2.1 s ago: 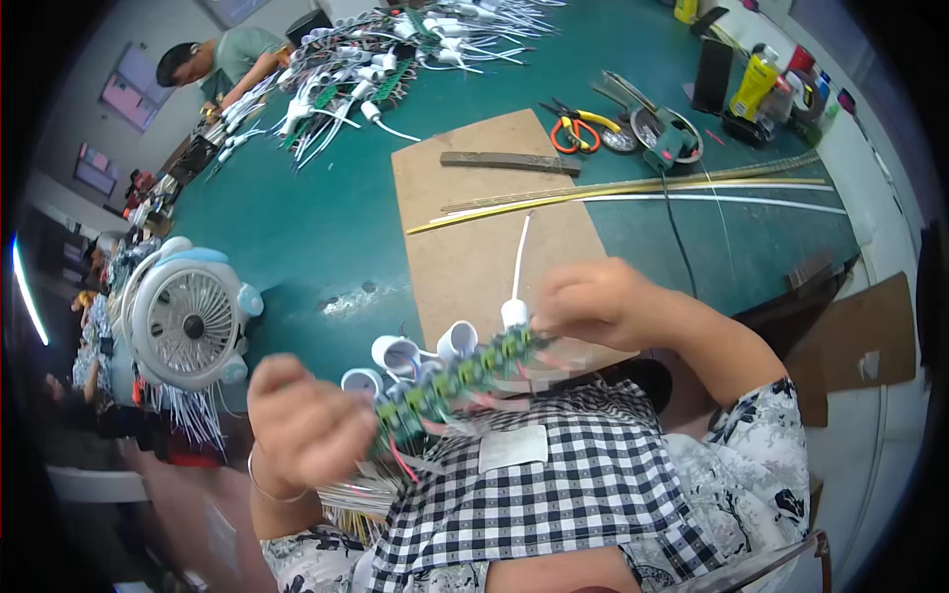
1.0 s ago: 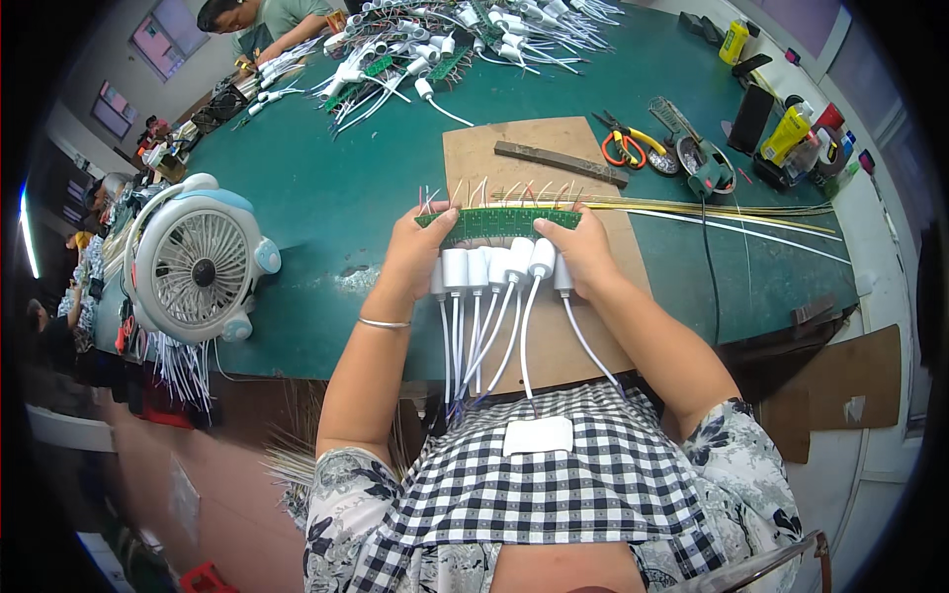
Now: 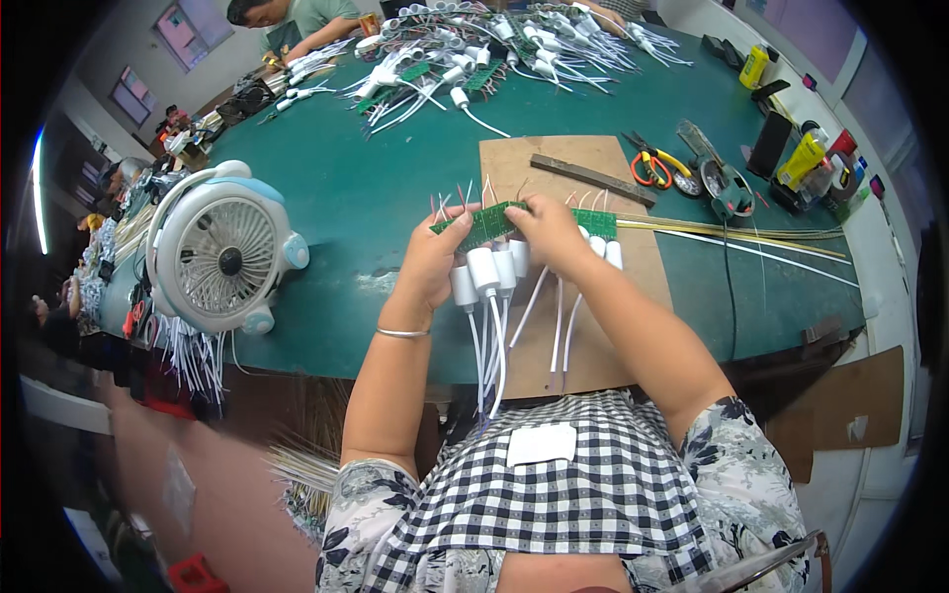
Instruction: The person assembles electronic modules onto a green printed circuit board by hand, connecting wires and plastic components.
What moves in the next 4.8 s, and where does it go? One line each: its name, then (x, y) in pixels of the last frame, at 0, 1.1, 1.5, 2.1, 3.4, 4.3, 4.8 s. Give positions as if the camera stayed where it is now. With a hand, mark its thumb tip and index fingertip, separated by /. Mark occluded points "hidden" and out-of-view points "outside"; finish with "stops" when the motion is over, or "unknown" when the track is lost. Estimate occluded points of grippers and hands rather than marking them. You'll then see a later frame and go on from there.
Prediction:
green circuit board strip with white sockets: (483, 222) (415, 237) (419, 232) (392, 184) (391, 169) stops
short green circuit board piece with sockets: (593, 225) (593, 225) (593, 225) (593, 225) (534, 251) (494, 259) (432, 220)
single circuit module with white socket and cable: hidden hidden hidden hidden hidden (528, 302) (455, 274)
left hand: (470, 216)/(479, 208) (413, 232)/(424, 221) (418, 227)/(430, 231) (398, 166)/(396, 152) (542, 250)/(546, 239) (482, 226)/(511, 220) (447, 186)/(432, 156)
right hand: (509, 215)/(520, 216) (420, 247)/(417, 233) (425, 242)/(434, 237) (380, 191)/(374, 186) (535, 258)/(522, 241) (490, 248)/(483, 234) (423, 210)/(420, 205)

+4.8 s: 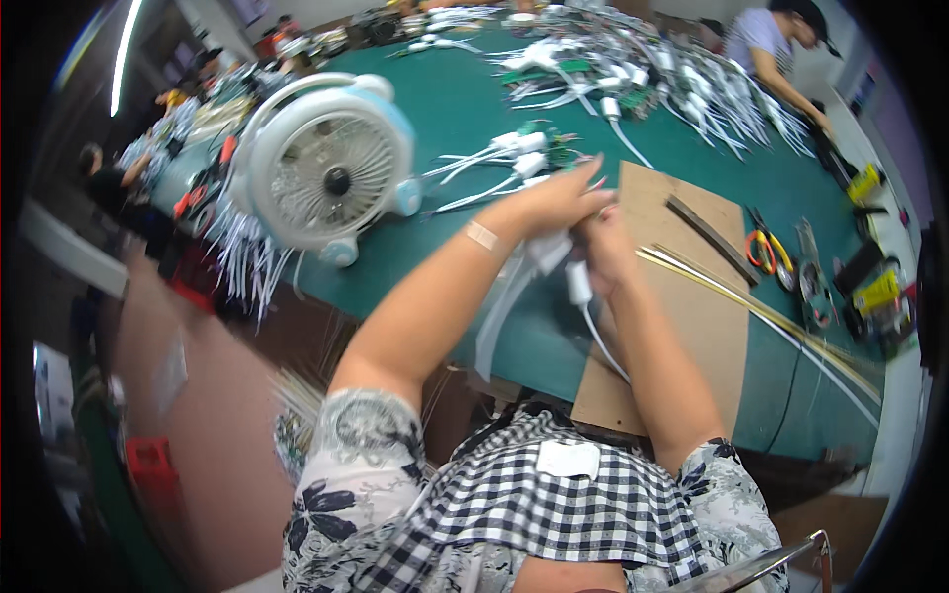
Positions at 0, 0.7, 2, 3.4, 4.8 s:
short green circuit board piece with sockets: (571, 219) (564, 183) stops
single circuit module with white socket and cable: (580, 282) (563, 211) (575, 213) (564, 213) (564, 213)
bundle of circuit boards with white sockets: hidden (258, 173) (150, 162) (659, 349) (662, 320)
left hand: (609, 197)/(598, 159) (250, 170)/(217, 163) unknown
right hand: (572, 208)/(569, 201) (562, 218)/(572, 184) (574, 217)/(575, 200) (703, 368)/(688, 342) (639, 406)/(620, 383)

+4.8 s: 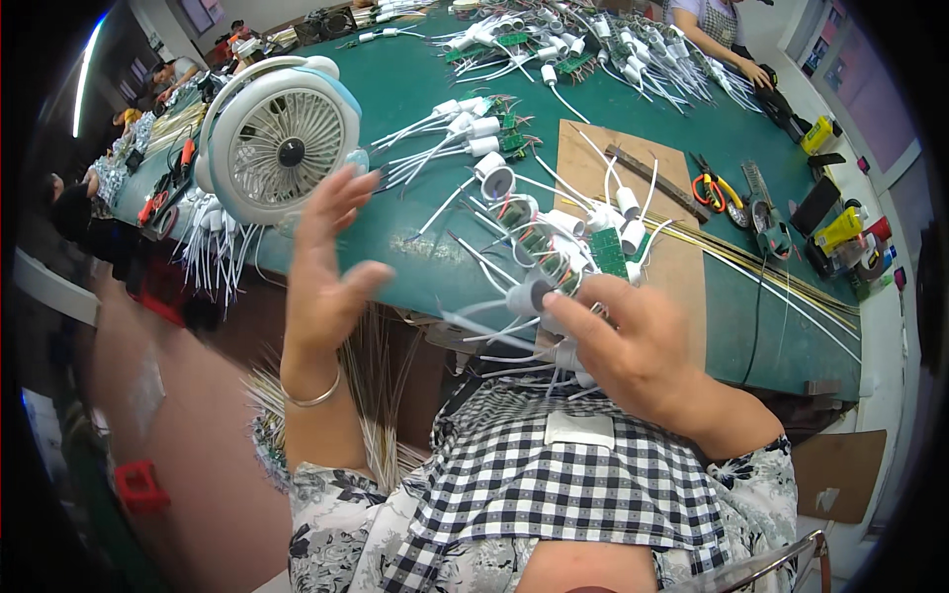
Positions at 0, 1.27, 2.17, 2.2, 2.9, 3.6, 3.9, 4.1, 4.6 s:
green circuit board strip with white sockets: (546, 259) (630, 313) (591, 311) (592, 311) (598, 359) (607, 350) (627, 348) (616, 343) (623, 303)
left hand: (384, 268)/(348, 165) (577, 285)/(620, 237) (612, 328)/(623, 273) (620, 318)/(616, 247) (581, 326)/(594, 319) (595, 330)/(620, 328) (594, 328)/(613, 323) (595, 328)/(614, 319) (599, 308)/(622, 286)
right hand: (583, 326)/(555, 299) (641, 453)/(640, 438) (594, 347)/(593, 316) (594, 344)/(595, 327) (639, 393)/(620, 341) (643, 372)/(643, 359) (693, 407)/(690, 335) (635, 387)/(632, 329) (649, 333)/(657, 322)

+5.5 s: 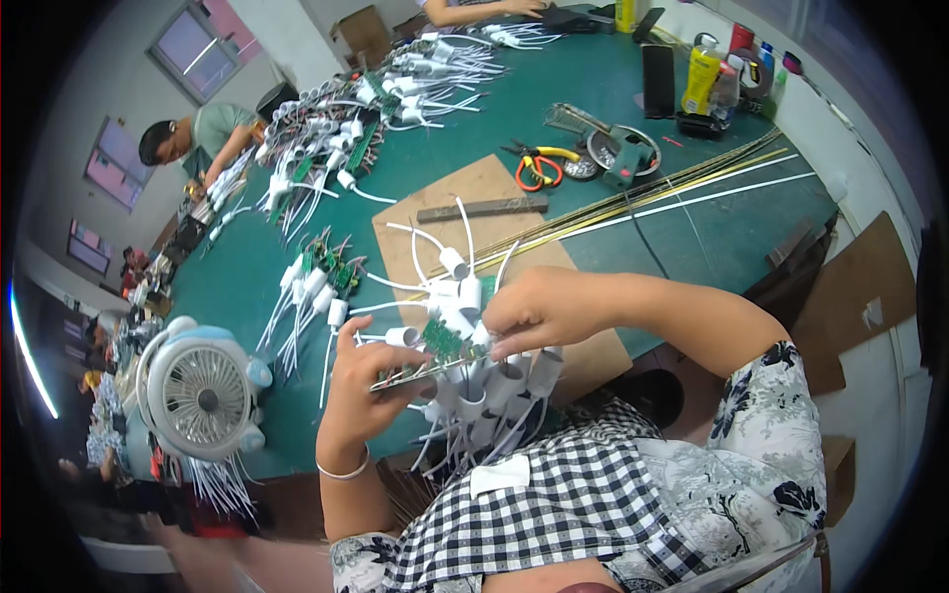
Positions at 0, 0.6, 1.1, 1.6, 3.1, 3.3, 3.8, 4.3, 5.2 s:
green circuit board strip with white sockets: (452, 360) (500, 385) (486, 383) (483, 339) (502, 323) (498, 315) (495, 315) (492, 305) (512, 299)
left hand: (425, 384)/(421, 365) (427, 399)/(435, 392) (437, 394)/(439, 383) (430, 361)/(423, 352) (469, 327)/(462, 333) (465, 317)/(463, 318) (465, 309)/(461, 315) (467, 294)/(464, 303) (463, 283)/(444, 279)
right hand: (496, 358)/(508, 336) (576, 323)/(546, 335) (573, 386)/(569, 363) (574, 348)/(549, 301) (451, 156)/(468, 172) (463, 275)/(450, 224) (479, 145)/(498, 163) (437, 185)/(451, 192) (495, 288)/(474, 250)

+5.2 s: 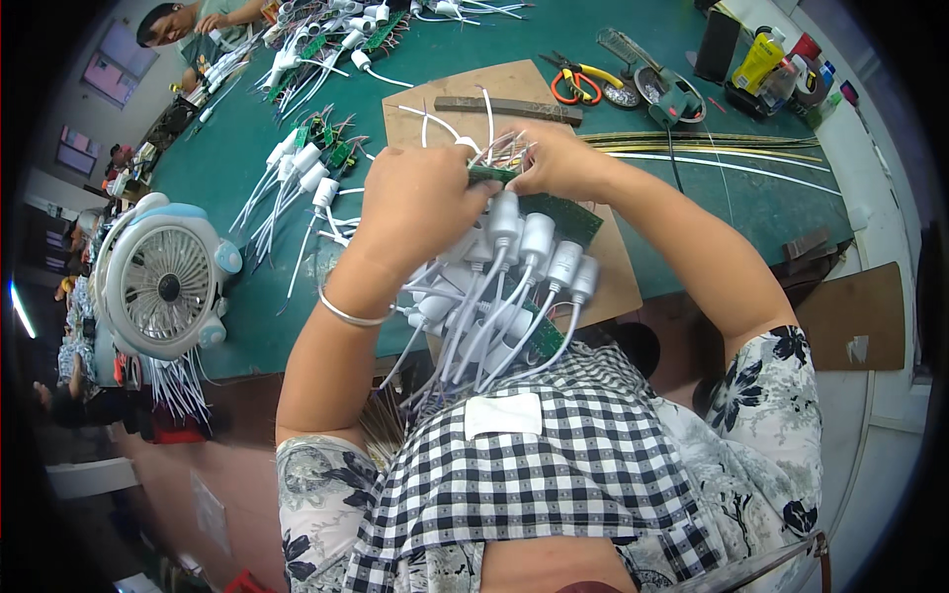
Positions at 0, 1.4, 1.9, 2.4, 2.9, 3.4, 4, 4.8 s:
green circuit board strip with white sockets: (537, 208) (547, 235) (547, 235) (547, 235) (574, 241) (588, 240) (540, 88) (539, 89)
short green circuit board piece with sockets: hidden (399, 125) (277, 72) (302, 155) (303, 137) stops
left hand: (483, 181)/(461, 172) (393, 112)/(414, 102) (285, 53)/(277, 33) (314, 126)/(293, 100) (446, 172)/(441, 156) (539, 223)/(523, 207) (491, 87)/(505, 89) (498, 85)/(494, 83)
right hand: (511, 197)/(494, 153) (398, 144)/(384, 137) (269, 77)/(266, 77) (391, 134)/(389, 110) (610, 268)/(624, 253) (618, 256)/(625, 259) (619, 141)/(616, 102) (712, 36)/outside

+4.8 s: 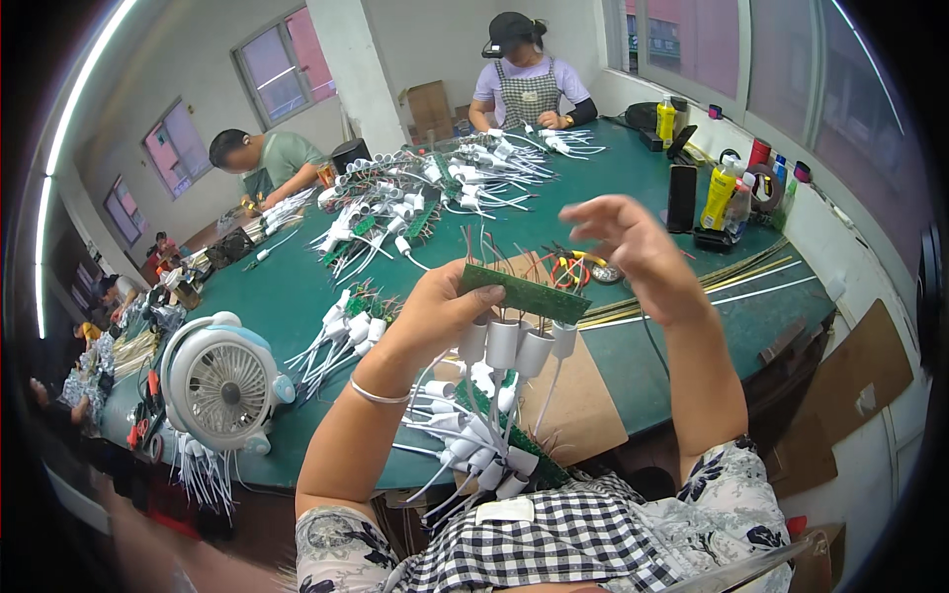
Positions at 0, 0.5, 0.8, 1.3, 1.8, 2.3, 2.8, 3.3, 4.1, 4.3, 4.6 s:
green circuit board strip with white sockets: (525, 295) (539, 305) (548, 308) (479, 332) (483, 342) (487, 344) (491, 349) (498, 343) (502, 341) (503, 346) (504, 353)
left hand: (504, 290)/(502, 287) (521, 303)/(523, 298) (528, 308)/(529, 300) (457, 319)/(459, 320) (482, 350)/(485, 338) (485, 352)/(488, 341) (487, 346)/(492, 341) (493, 340)/(496, 339) (498, 333)/(500, 335) (491, 335)/(502, 329) (499, 334)/(514, 321)
right hand: (612, 243)/(586, 218) (603, 222)/(599, 214) (521, 270)/(527, 252) (506, 340)/(492, 330) (504, 347)/(500, 345) (497, 350)/(498, 338) (495, 358)/(491, 352) (503, 347)/(498, 346) (500, 355)/(499, 340) (505, 355)/(501, 340) (495, 365)/(486, 355)

